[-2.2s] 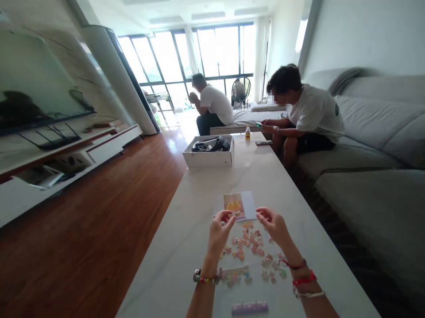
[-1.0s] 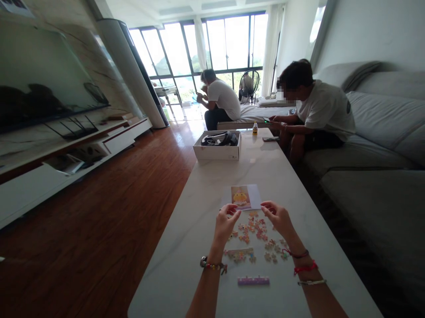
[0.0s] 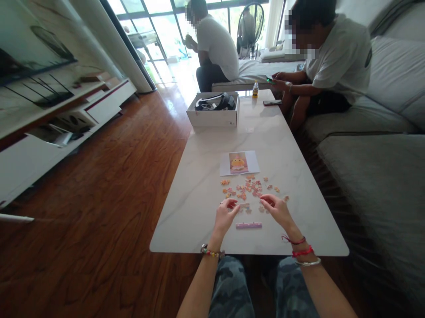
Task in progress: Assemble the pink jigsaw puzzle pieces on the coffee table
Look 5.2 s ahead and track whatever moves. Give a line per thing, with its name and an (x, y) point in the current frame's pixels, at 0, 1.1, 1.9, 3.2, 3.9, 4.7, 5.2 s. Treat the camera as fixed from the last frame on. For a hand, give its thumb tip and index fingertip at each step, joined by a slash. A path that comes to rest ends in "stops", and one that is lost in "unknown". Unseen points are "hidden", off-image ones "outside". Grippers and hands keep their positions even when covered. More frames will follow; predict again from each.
small gray-green jigsaw piece: (262, 209) (262, 209) (262, 209) (262, 209) (261, 206) (244, 204) (247, 204)
left hand: (240, 206)/(238, 204) (239, 202)/(238, 200) (237, 193)/(237, 191) (237, 189)/(236, 188) (235, 196)/(236, 195) (237, 207)/(239, 205) (237, 208)/(239, 206)
right hand: (262, 201)/(260, 199) (262, 194)/(260, 192) (263, 188)/(261, 188) (260, 192)/(260, 193) (264, 208)/(261, 206) (249, 205)/(244, 205) (249, 205)/(249, 206)

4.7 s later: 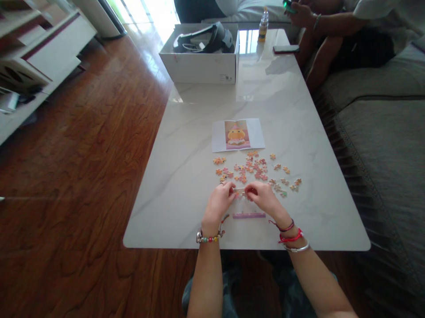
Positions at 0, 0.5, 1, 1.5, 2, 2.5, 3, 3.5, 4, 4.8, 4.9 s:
small gray-green jigsaw piece: (245, 193) (249, 193) (245, 193) (244, 195) (243, 194) (255, 185) (253, 188) stops
left hand: (234, 194)/(237, 191) (234, 195)/(238, 193) (234, 195)/(238, 192) (234, 194)/(237, 193) (241, 197)/(238, 192) (231, 187)/(232, 186) (220, 182)/(220, 179) (223, 136)/(221, 135) (223, 144)/(222, 144) (219, 150)/(218, 150) (218, 154)/(218, 154)
right hand: (250, 192)/(244, 193) (252, 193)/(251, 194) (247, 197)/(245, 195) (247, 194)/(246, 196) (245, 195)/(244, 197) (259, 182)/(255, 183) (265, 176)/(263, 178) (281, 133)/(274, 137) (283, 142)/(276, 145) stops

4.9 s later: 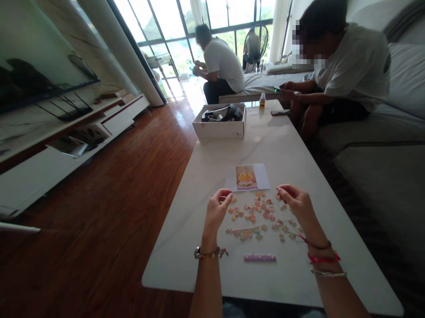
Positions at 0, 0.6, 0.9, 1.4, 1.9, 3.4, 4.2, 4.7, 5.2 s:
left hand: (233, 196)/(233, 196) (239, 209)/(237, 211) (239, 212)/(237, 213) (241, 216)/(240, 216) (248, 233)/(249, 228) (241, 192)/(239, 190) (243, 201)/(241, 200) (241, 200)/(238, 199) (239, 201)/(238, 201)
right hand: (279, 190)/(276, 192) (280, 208)/(278, 212) (289, 208)/(287, 210) (291, 222)/(289, 220) (284, 226)/(279, 219) (271, 197)/(269, 197) (272, 204)/(270, 205) stops

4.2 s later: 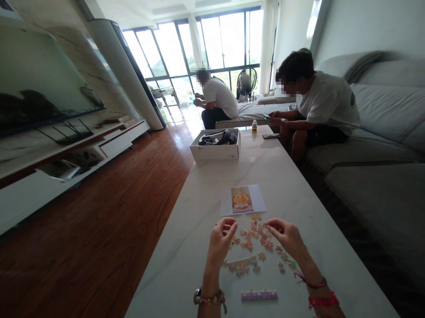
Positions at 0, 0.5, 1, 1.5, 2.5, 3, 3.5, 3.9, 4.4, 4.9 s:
left hand: (238, 225)/(236, 224) (236, 224)/(234, 223) (234, 226)/(233, 225) (239, 254)/(238, 254) (235, 217)/(233, 218) (238, 232)/(238, 232) (248, 234)/(246, 233) (253, 259)/(253, 255) (254, 259)/(252, 254) (252, 262)/(253, 257)
right hand: (268, 227)/(266, 228) (269, 225)/(267, 224) (268, 227)/(266, 226) (270, 248)/(268, 247) (270, 218)/(268, 218) (273, 229)/(272, 228) (290, 229)/(289, 228) (283, 238)/(281, 235) (269, 251)/(266, 248) (266, 257)/(262, 260)

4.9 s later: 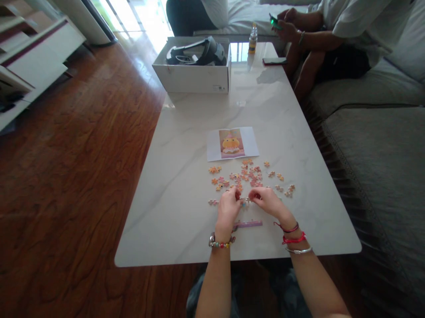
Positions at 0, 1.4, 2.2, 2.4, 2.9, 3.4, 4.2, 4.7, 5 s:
left hand: (240, 202)/(241, 198) (233, 206)/(232, 199) (239, 207)/(239, 203) stops
right hand: (253, 198)/(249, 200) (247, 208)/(241, 197) (252, 202)/(248, 197) (251, 202)/(247, 197) (251, 199)/(247, 197) (248, 203)/(244, 196) (250, 201)/(246, 196) stops

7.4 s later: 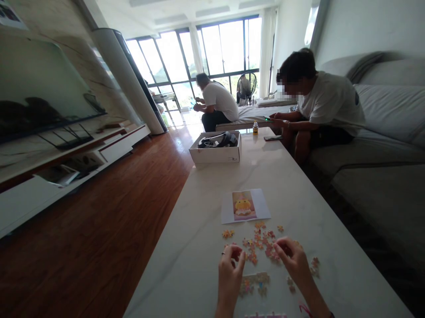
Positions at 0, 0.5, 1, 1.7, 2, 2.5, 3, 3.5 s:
small gray-pink jigsaw piece: (292, 287) (292, 287) (292, 287) (292, 287) (292, 287) (293, 282) (288, 278) (261, 273)
left hand: (244, 252)/(243, 256) (243, 252)/(242, 256) (246, 293)/(243, 291) (237, 286)/(238, 284) (235, 271)/(236, 269) (260, 280)/(261, 271) (259, 278)/(261, 273) (253, 278)/(256, 273)
right hand: (275, 246)/(276, 251) (276, 247)/(276, 251) (277, 272)/(278, 275) (282, 268)/(284, 270) (301, 265)/(301, 265) (298, 286)/(293, 282) (292, 279)/(289, 279) (265, 283)/(259, 272)

